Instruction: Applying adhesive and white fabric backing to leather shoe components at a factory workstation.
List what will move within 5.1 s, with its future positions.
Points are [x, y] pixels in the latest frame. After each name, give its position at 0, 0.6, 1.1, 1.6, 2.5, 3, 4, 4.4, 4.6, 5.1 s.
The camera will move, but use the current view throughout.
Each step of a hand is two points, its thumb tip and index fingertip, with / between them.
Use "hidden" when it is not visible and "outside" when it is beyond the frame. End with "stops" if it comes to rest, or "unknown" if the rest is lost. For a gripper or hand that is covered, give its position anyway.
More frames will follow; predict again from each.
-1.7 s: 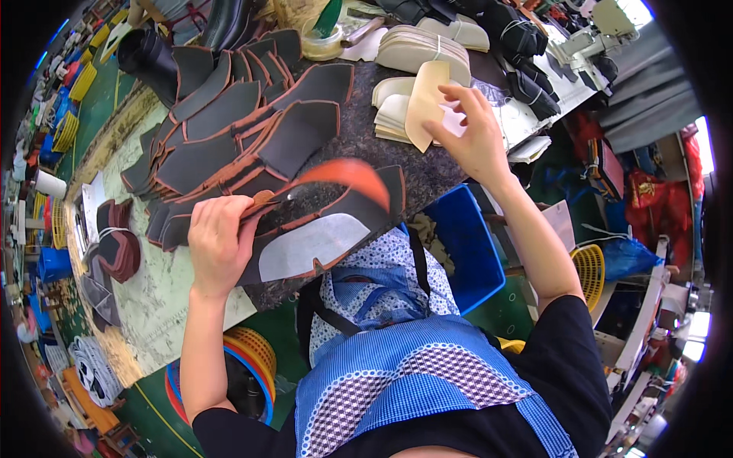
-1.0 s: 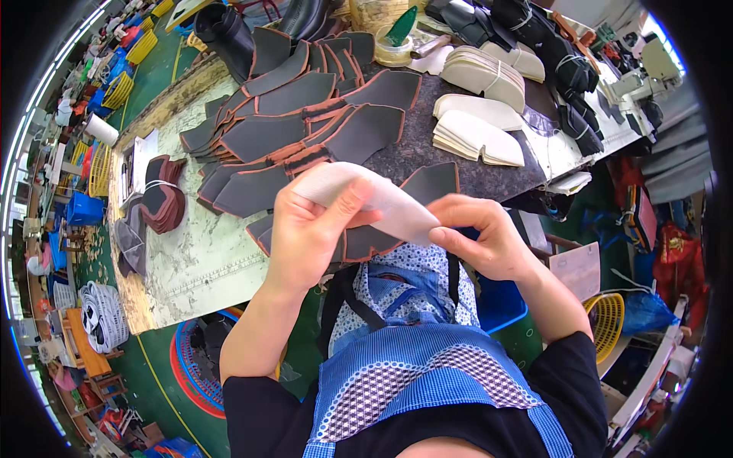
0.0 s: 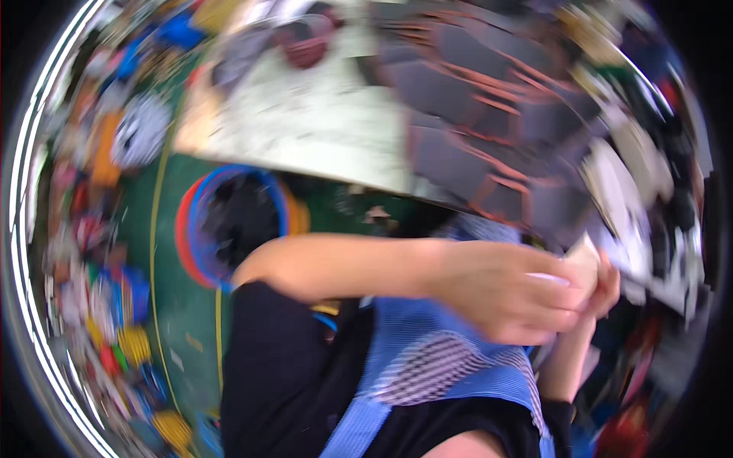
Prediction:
white notched fabric piece: [561, 278] [511, 207] [499, 190] [509, 194] [497, 187] [497, 187] hidden hidden hidden hidden
white notched fabric piece: [612, 198] [612, 198] [612, 198] [612, 198] [612, 198] [612, 198] [625, 177] [587, 204] [555, 235] [544, 261]
dark leather piece with orange edges: [495, 114] [495, 114] [495, 114] [495, 114] [495, 114] [495, 114] [516, 189] stops
tan backing paper: [584, 261] hidden hidden hidden hidden hidden hidden hidden hidden [559, 245]
left hand: [534, 327]/[532, 317] [483, 191]/[465, 180] [465, 255]/[523, 208] [493, 235]/[510, 206] [478, 192]/[478, 181] [477, 221]/[501, 206] [492, 184]/[518, 152] [583, 185]/[582, 178] [566, 209]/[567, 187] [521, 272]/[540, 285]
right hand: [611, 269]/[598, 273] [532, 222]/[540, 228] [523, 209]/[543, 217] [515, 234]/[519, 224] [465, 199]/[473, 200] [602, 275]/[598, 273] [621, 193]/[633, 180] [603, 204]/[592, 190] [575, 235]/[568, 234] [586, 247]/[578, 246]

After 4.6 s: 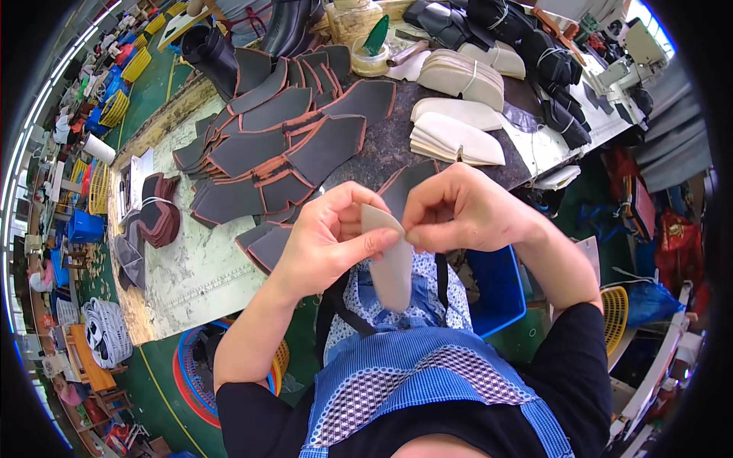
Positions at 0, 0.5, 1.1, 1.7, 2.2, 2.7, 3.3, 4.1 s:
white notched fabric piece: [389, 258] [408, 276] [357, 274] [394, 323] [373, 318] [362, 233] [361, 231] hidden
white notched fabric piece: [460, 136] [460, 136] [460, 136] [460, 136] [460, 136] [460, 136] [460, 136] [455, 120]
dark leather piece with orange edges: [281, 188] [281, 188] [281, 188] [281, 188] [281, 188] [281, 188] [281, 188] [354, 231]
left hand: [386, 226]/[380, 202] [389, 303]/[403, 307] [335, 294]/[300, 293] [377, 356]/[383, 342] [359, 337]/[328, 336] [323, 241]/[312, 247] [351, 261]/[338, 208] [337, 242]/[354, 199]
right hand: [412, 239]/[409, 240] [457, 217]/[447, 224] [428, 221]/[408, 223] [409, 310]/[412, 304] [489, 278]/[490, 274] [388, 226]/[407, 216] [403, 221]/[435, 209] [462, 138]/[478, 123]

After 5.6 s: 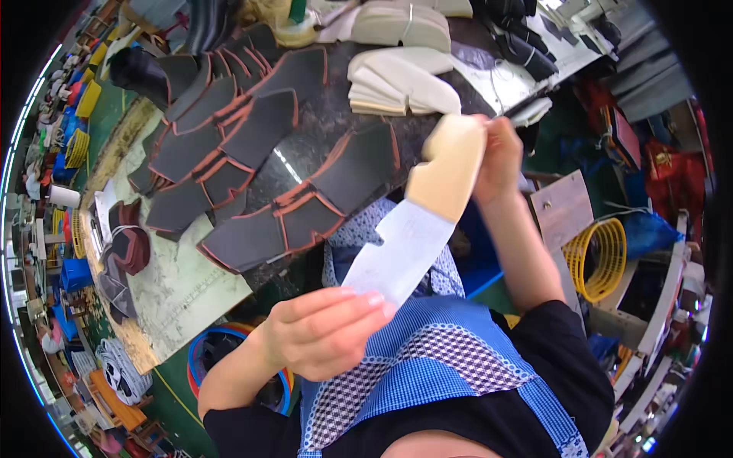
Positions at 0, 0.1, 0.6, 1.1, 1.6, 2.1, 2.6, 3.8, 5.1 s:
white notched fabric piece: [395, 252] [363, 299] [318, 216] [314, 221] [319, 215] hidden hidden hidden hidden
white notched fabric piece: [415, 80] [415, 80] [415, 80] [415, 80] [423, 82] [410, 70] [347, 249] [314, 221] hidden
dark leather piece with orange edges: [223, 177] [223, 177] [223, 177] [223, 177] [242, 164] [292, 205] [292, 205] [292, 205] hidden
dark leather piece with orange edges: hidden hidden hidden hidden hidden [267, 139] [267, 139] [267, 139] [322, 211]
tan backing paper: [448, 167] [473, 197] hidden hidden hidden hidden hidden hidden hidden
left hand: [358, 324]/[364, 329] [349, 325]/[329, 328] [282, 227]/[274, 234] [351, 282]/[330, 231] [226, 181]/[213, 162] [314, 205]/[276, 146] [336, 229]/[327, 209] [282, 224]/[266, 229] [300, 211]/[313, 186]
right hand: [480, 121]/[470, 126] [498, 177]/[499, 190] [346, 207]/[376, 194] [363, 199]/[401, 178] [433, 98]/[446, 77] [431, 90]/[436, 97] [365, 232]/[358, 231] [346, 210]/[364, 198] [431, 90]/[441, 80]

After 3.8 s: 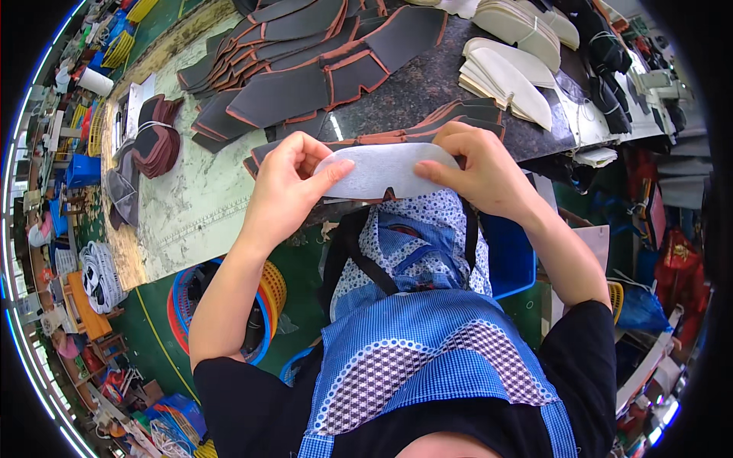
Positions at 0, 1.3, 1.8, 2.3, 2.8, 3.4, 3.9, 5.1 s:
white notched fabric piece: [513, 85] [511, 74] [441, 156] [473, 236] [454, 237] [402, 160] [383, 158] hidden
white notched fabric piece: hidden hidden [512, 85] [512, 85] [512, 85] [512, 85] [512, 85] [394, 146]
dark leather piece with orange edges: [353, 74] [394, 164] [377, 146] [377, 146] [377, 146] [377, 146] [377, 146] hidden
left hand: [349, 164]/[327, 164] [371, 156]/[396, 134] [440, 140]/[432, 131] [440, 222]/[477, 216] [424, 258]/[437, 275] [366, 169]/[337, 171] [405, 236]/[407, 189] [411, 136]/[392, 71]
right hand: [424, 170]/[441, 165] [522, 87]/[531, 81] [477, 146]/[458, 136] [480, 206]/[472, 223] [518, 173]/[501, 171] [441, 164]/[456, 167] [428, 162]/[466, 157] [496, 162]/[496, 147]

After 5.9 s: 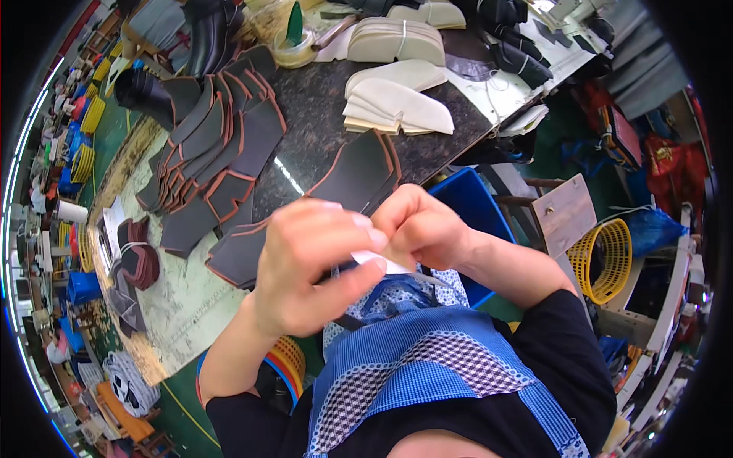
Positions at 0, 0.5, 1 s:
white notched fabric piece: [384, 264] [352, 305] [316, 229]
left hand: [371, 276]/[376, 268] [321, 321]/[294, 320] [281, 248]/[265, 249]
right hand: [395, 241]/[388, 253] [433, 244]/[431, 241] [330, 220]/[358, 204]

